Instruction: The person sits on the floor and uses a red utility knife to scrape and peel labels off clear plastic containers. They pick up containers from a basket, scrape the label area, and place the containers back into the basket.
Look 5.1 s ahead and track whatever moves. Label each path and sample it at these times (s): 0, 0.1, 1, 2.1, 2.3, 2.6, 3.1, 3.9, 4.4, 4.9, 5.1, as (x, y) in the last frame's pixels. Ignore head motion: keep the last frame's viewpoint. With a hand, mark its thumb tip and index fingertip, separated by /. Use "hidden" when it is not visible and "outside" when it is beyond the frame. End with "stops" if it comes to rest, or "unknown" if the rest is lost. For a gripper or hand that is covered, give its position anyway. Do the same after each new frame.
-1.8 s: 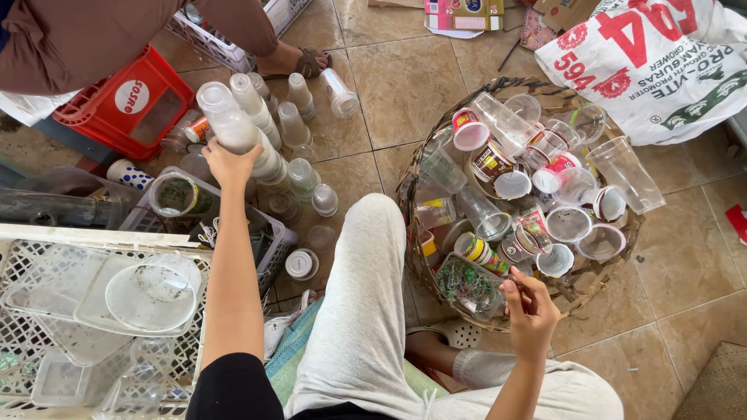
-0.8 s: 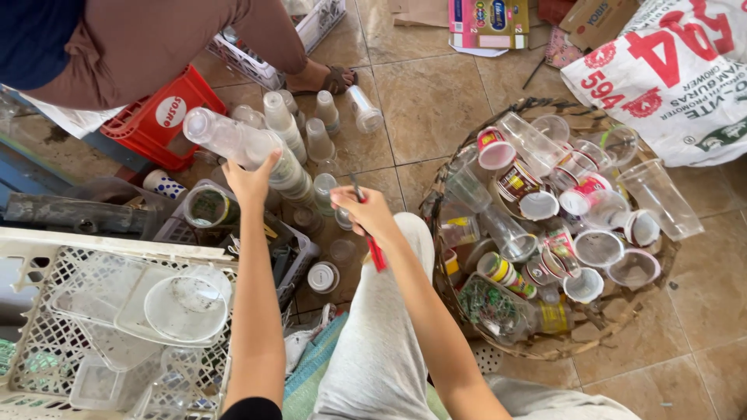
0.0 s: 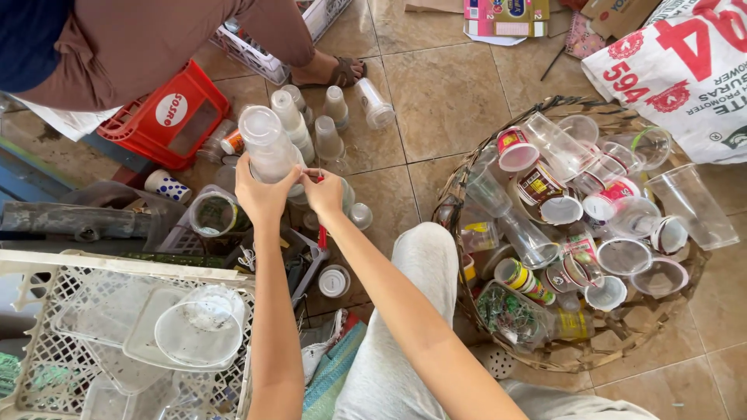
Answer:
red utility knife: (321, 224) (321, 227) (352, 240) (524, 326) (518, 324) (511, 320) (523, 324) (548, 400) (526, 405) (518, 400) (528, 401)
tall clear plastic cup: (267, 145) (259, 143) (256, 130) (418, 174) (414, 178) (414, 178) (398, 183) stops
clear tray of green scraps: (511, 317) (511, 317) (511, 317) (511, 317) (511, 317) (511, 317) (511, 317) (511, 317) (525, 337) (528, 332) (537, 338)
left hand: (298, 168)/(254, 153) (299, 170)/(249, 155) (317, 134)/(240, 132) (423, 188)/(402, 155) (419, 192)/(401, 160) (413, 188)/(404, 165) (405, 192)/(398, 164) (445, 197)/(433, 179) (524, 361)/(521, 336) (524, 362)/(498, 348) (523, 363)/(496, 350)
right hand: (301, 179)/(302, 175) (300, 179)/(301, 175) (333, 189)/(342, 184) (542, 292)/(533, 280) (533, 292)/(523, 280) (528, 288)/(519, 276) (542, 292)/(530, 280) (570, 354)/(556, 340) (541, 347)/(530, 344) (515, 339)/(514, 346) (520, 341)/(513, 351)

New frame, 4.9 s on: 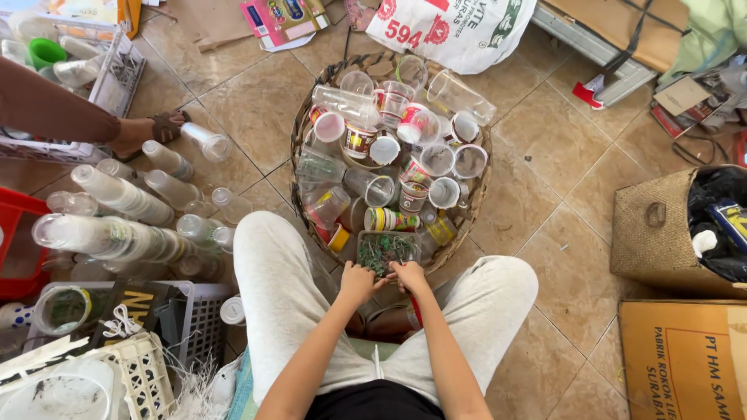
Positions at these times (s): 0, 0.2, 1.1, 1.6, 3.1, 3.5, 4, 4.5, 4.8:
red utility knife: (416, 308) (416, 303) (412, 295) (413, 282) (470, 244) (460, 236) (459, 234) (425, 218) (416, 218)
clear tray of green scraps: (388, 253) (388, 254) (387, 242) (401, 237) stops
clear cup with yellow label: (328, 205) (328, 205) (319, 206) (339, 182) (400, 225) (390, 225) (384, 225) (335, 202) (339, 203)
left hand: (387, 278)/(370, 280) (385, 279)/(368, 282) (336, 213)/(328, 181) (333, 167)/(312, 165) (414, 223)/(364, 205) (396, 218)/(365, 208) (385, 217)/(361, 218) (339, 185)/(316, 197) (343, 183)/(322, 196)
right hand: (389, 264)/(397, 269) (388, 264)/(390, 274) (382, 255)/(389, 258) (403, 242)/(394, 242) (456, 219)/(455, 225) (441, 216)/(442, 222) (435, 215)/(431, 219) (418, 207)/(425, 178) (409, 193)/(420, 171)

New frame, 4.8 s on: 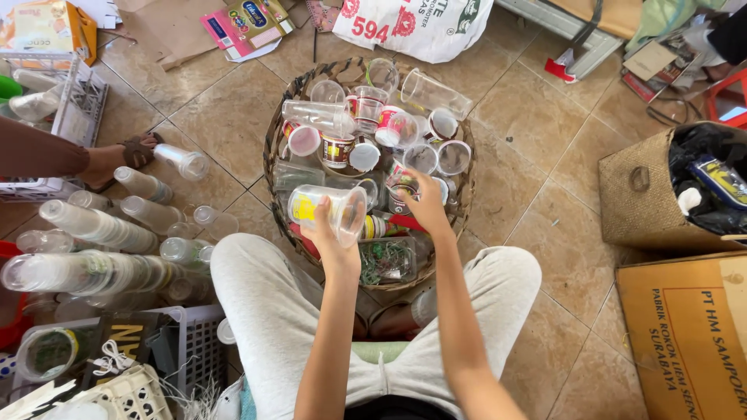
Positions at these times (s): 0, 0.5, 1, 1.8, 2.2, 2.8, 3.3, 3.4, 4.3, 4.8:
clear cup with yellow label: (327, 211) (357, 208) (369, 221) (374, 237) (370, 235) (374, 233) (399, 226) (398, 234) (401, 290) (399, 278)
left hand: (326, 194)/(308, 208) (370, 204)/(325, 203) (383, 215)/(335, 202) (374, 229)/(346, 238) (364, 225)/(351, 233) (369, 222)/(355, 232) (405, 216)/(329, 189) (410, 228)/(334, 173) (410, 277)/(419, 276) (403, 268)/(411, 253)
right hand: (396, 194)/(404, 170) (365, 248)/(396, 188) (406, 221)/(418, 209) (423, 213)/(413, 232) (411, 210)/(402, 230) (410, 212)/(406, 227) (446, 217)/(436, 237) (449, 220)/(433, 242) (413, 240)/(411, 264) (415, 267)/(402, 259)

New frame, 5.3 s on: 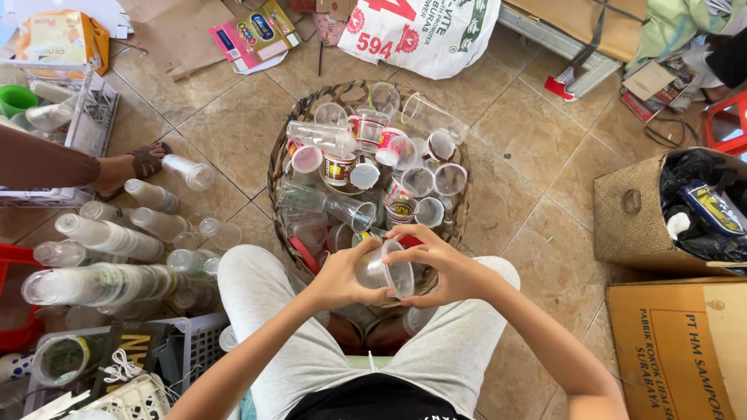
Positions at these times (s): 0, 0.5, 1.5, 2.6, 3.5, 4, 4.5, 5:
red utility knife: (405, 239) (405, 239) (405, 239) (405, 239) (405, 239) (386, 240) (392, 235) (407, 221)
clear cup with yellow label: (381, 270) (382, 269) (380, 269) (356, 252) (312, 258) (361, 291) (362, 248) (376, 238)
plain clear plastic cup: (398, 270) (399, 270) (396, 270) (407, 241) (361, 179) stops
left hand: (391, 297)/(381, 252) (394, 295)/(387, 249) (389, 310)/(382, 245) (365, 280)/(366, 224) (340, 276)/(311, 232) (338, 270)/(371, 249) (383, 280)/(337, 215) (392, 264)/(351, 210)
right hand: (401, 304)/(382, 259) (401, 304)/(386, 251) (392, 304)/(382, 245) (418, 260)/(415, 212) (396, 238)/(402, 241) (401, 248)/(402, 237) (388, 247)/(394, 242) (437, 233)/(418, 237)

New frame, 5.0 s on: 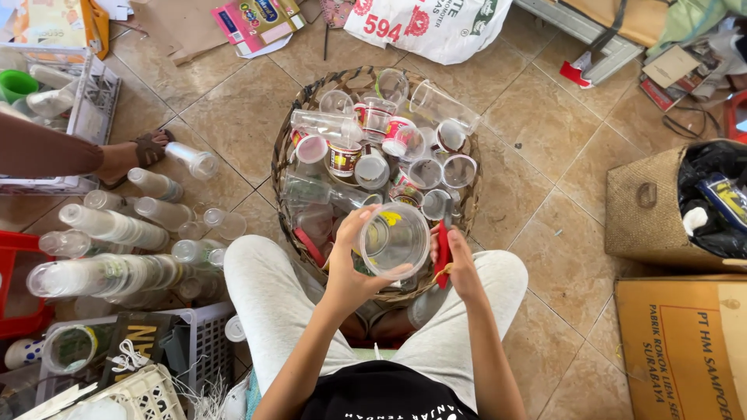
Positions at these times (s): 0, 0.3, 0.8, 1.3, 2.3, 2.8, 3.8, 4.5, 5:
red utility knife: (442, 245) (501, 220) (456, 262) (455, 269) (464, 268) (476, 284) (462, 296) stops
clear cup with yellow label: (393, 239) (411, 190) (393, 218) (410, 234) (413, 240) (417, 247) (407, 252) (406, 254) (405, 259)
left hand: (410, 265)/(368, 210) (425, 228)/(382, 148) (423, 273)/(382, 177) (442, 278)/(398, 191) (444, 282)/(427, 221) (443, 295)/(401, 202) (421, 299)/(410, 210) (419, 290)/(419, 219) (416, 285)/(419, 228)
right hand: (454, 229)/(434, 232) (500, 207)/(503, 199) (462, 277)/(446, 232) (448, 285)/(438, 264) (464, 283)/(448, 265) (470, 297)/(462, 266) (460, 298)/(443, 282) (458, 304)/(438, 283) (457, 302)/(436, 283)

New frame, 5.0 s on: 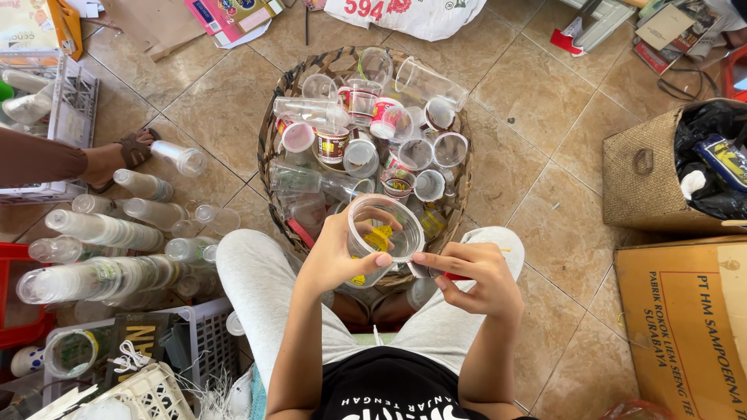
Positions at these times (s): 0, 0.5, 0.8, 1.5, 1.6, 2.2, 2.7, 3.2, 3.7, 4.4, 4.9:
red utility knife: (441, 273) (446, 277) (443, 274) (444, 275) (444, 275) (445, 273) (444, 273) (443, 272) (447, 269) (450, 266) (457, 258)
left hand: (393, 261)/(395, 205) (398, 267)/(394, 198) (397, 266)/(395, 199) (399, 269)/(396, 202) (399, 269)/(396, 202) (401, 269)/(396, 200) (401, 268)/(397, 199) (400, 266)/(395, 198) (406, 277)/(375, 186) (413, 275)/(349, 199) (410, 278)/(355, 202)
right hand: (438, 276)/(416, 259) (442, 283)/(420, 264) (439, 279)/(420, 259) (443, 279)/(419, 260) (442, 279)/(419, 260) (442, 277)/(420, 259) (443, 278)/(420, 259) (442, 276)/(419, 258) (440, 274)/(427, 251) (436, 264)/(430, 249) (437, 246)/(436, 239)

